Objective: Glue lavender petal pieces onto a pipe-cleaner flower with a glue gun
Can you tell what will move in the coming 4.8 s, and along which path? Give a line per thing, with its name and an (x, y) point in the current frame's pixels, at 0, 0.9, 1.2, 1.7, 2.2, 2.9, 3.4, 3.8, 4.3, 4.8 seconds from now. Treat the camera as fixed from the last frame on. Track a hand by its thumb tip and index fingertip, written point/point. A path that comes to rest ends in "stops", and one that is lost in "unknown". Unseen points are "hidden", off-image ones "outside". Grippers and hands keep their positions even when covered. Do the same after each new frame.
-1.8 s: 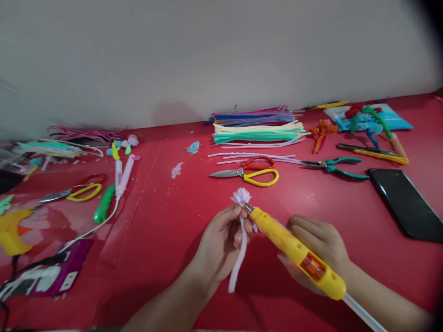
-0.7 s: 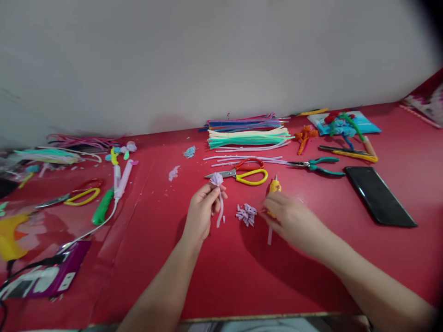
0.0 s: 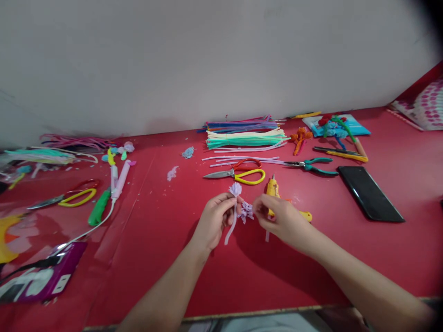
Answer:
lavender pipe-cleaner flower with stem: (235, 191) (249, 206) (249, 206) (250, 205) (246, 216) (247, 222) (246, 218) (246, 220) (247, 207) (248, 206)
small lavender petal piece: (253, 210) (254, 210) (255, 210) (256, 210) (257, 217) (258, 220) (256, 218) (256, 219) (258, 210) (254, 211)
left hand: (213, 198)/(218, 202) (227, 208)/(227, 216) (228, 209)/(227, 217) (226, 211)/(226, 220) (216, 218)/(226, 215) (216, 222)/(228, 216) (216, 220)/(226, 214) (217, 221)/(227, 217) (224, 208)/(226, 215) (227, 210)/(227, 218)
right hand: (238, 213)/(231, 214) (239, 209)/(236, 212) (239, 208)/(236, 211) (239, 208)/(237, 212) (236, 216)/(233, 220) (235, 216)/(234, 221) (235, 217)/(233, 220) (235, 217)/(234, 221) (240, 209)/(234, 204) (238, 209)/(231, 207)

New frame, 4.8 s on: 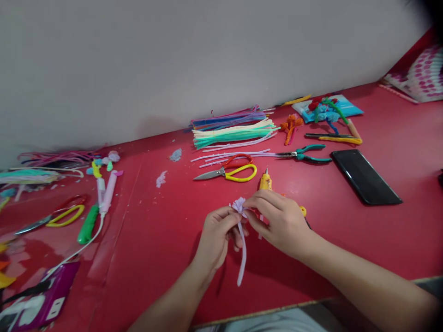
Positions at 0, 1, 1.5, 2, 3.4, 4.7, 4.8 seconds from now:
lavender pipe-cleaner flower with stem: (239, 206) (231, 197) (226, 204) (223, 212) (213, 197) (214, 193) (214, 193)
yellow hot glue gun: (267, 184) (267, 195) (267, 191) (289, 212) (274, 238) (264, 226) (264, 225)
left hand: (217, 212)/(217, 221) (210, 206)/(214, 211) (201, 208)/(208, 212) (194, 217)/(202, 213) (195, 207)/(201, 213) (195, 204)/(199, 215) (196, 204)/(199, 215)
right hand: (226, 211)/(220, 209) (249, 193)/(250, 190) (260, 203)/(252, 195) (245, 215)/(247, 211) (238, 242)/(240, 238) (232, 231)/(244, 236) (232, 231)/(245, 235)

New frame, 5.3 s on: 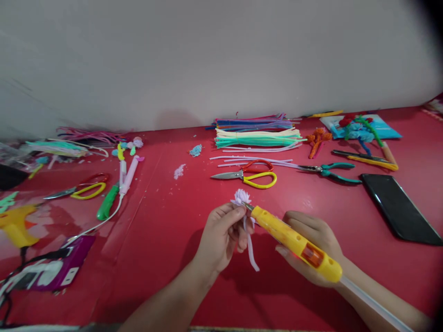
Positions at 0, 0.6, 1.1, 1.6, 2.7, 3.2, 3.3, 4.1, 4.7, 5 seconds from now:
lavender pipe-cleaner flower with stem: (242, 198) (240, 198) (241, 198) (241, 199) (242, 198) (242, 198) (242, 198) (242, 198) (232, 192) (230, 190)
yellow hot glue gun: (296, 243) (297, 242) (296, 242) (295, 242) (295, 241) (295, 241) (295, 241) (294, 241) (292, 226) (295, 208)
left hand: (221, 206)/(224, 217) (218, 205)/(223, 215) (219, 206)/(223, 216) (219, 206)/(223, 217) (220, 206)/(224, 216) (220, 205)/(223, 217) (220, 205)/(223, 217) (219, 205)/(222, 216) (212, 198)/(216, 206) (208, 194)/(214, 201)
right hand: (256, 241)/(269, 248) (257, 241)/(269, 247) (255, 240)/(269, 247) (255, 241)/(268, 247) (255, 241)/(268, 247) (254, 239)/(267, 247) (255, 239)/(267, 247) (254, 239)/(267, 247) (256, 226)/(263, 229) (284, 218)/(274, 208)

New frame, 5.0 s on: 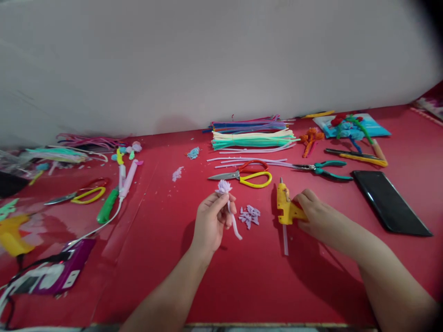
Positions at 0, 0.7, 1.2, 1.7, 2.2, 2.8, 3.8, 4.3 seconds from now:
lavender pipe-cleaner flower with stem: (224, 189) (230, 193) (231, 193) (250, 207) (253, 211) (251, 214) (250, 221) (253, 222)
small lavender petal piece: hidden hidden hidden (259, 214) (259, 218) (264, 219) (264, 224) (265, 226)
left hand: (203, 194)/(208, 200) (209, 196)/(213, 203) (210, 197)/(215, 203) (226, 209)/(229, 218) (231, 215)/(231, 223) (228, 217)/(231, 226) (222, 221)/(229, 226) (224, 223)/(232, 226)
right hand: (278, 215)/(269, 206) (225, 224)/(228, 228) (226, 220)/(225, 224) (239, 211)/(237, 214) (239, 215)/(239, 217) (244, 216)/(241, 213) (242, 220)/(239, 224) (240, 221)/(239, 226)

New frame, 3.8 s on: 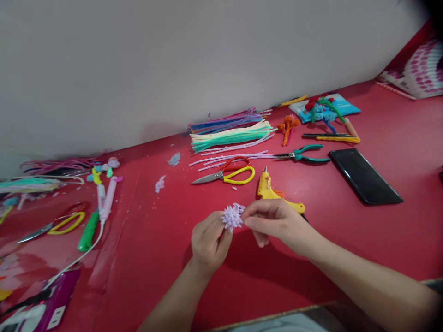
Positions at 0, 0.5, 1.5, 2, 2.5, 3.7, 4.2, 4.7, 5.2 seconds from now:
lavender pipe-cleaner flower with stem: (232, 218) (234, 219) (234, 221) (234, 220) (219, 204) (209, 194) stops
yellow hot glue gun: (270, 193) (270, 193) (270, 193) (270, 193) (267, 194) (258, 226) stops
left hand: (205, 223)/(211, 227) (206, 225)/(214, 226) (205, 225)/(213, 228) (206, 225)/(214, 228) (199, 210)/(206, 211) (189, 203)/(193, 213) stops
right hand: (220, 220)/(218, 224) (219, 221)/(219, 226) (219, 223)/(218, 227) (219, 221)/(219, 226) (253, 206)/(250, 193) (229, 235)/(235, 234) (226, 236)/(235, 236) (228, 233)/(238, 237) (228, 233)/(240, 237)

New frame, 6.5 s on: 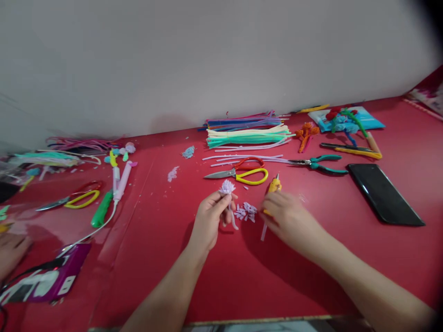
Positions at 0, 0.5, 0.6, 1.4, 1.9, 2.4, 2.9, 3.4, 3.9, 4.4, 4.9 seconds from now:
lavender pipe-cleaner flower with stem: (227, 189) (235, 195) (238, 196) (251, 209) (249, 210) (246, 219) (247, 223) stops
small lavender petal piece: hidden hidden (256, 205) (257, 214) (259, 215) (260, 216) (261, 224) stops
left hand: (208, 194)/(211, 198) (214, 200)/(218, 207) (215, 202)/(220, 209) (227, 213)/(228, 223) (223, 214)/(224, 225) (218, 220)/(226, 225) (219, 223)/(227, 227) (220, 223)/(227, 228) stops
right hand: (241, 211)/(239, 211) (230, 207)/(227, 210) (237, 204)/(231, 205) (239, 212)/(238, 214) (241, 213)/(240, 213) (240, 211)/(240, 224) (240, 220)/(241, 226) stops

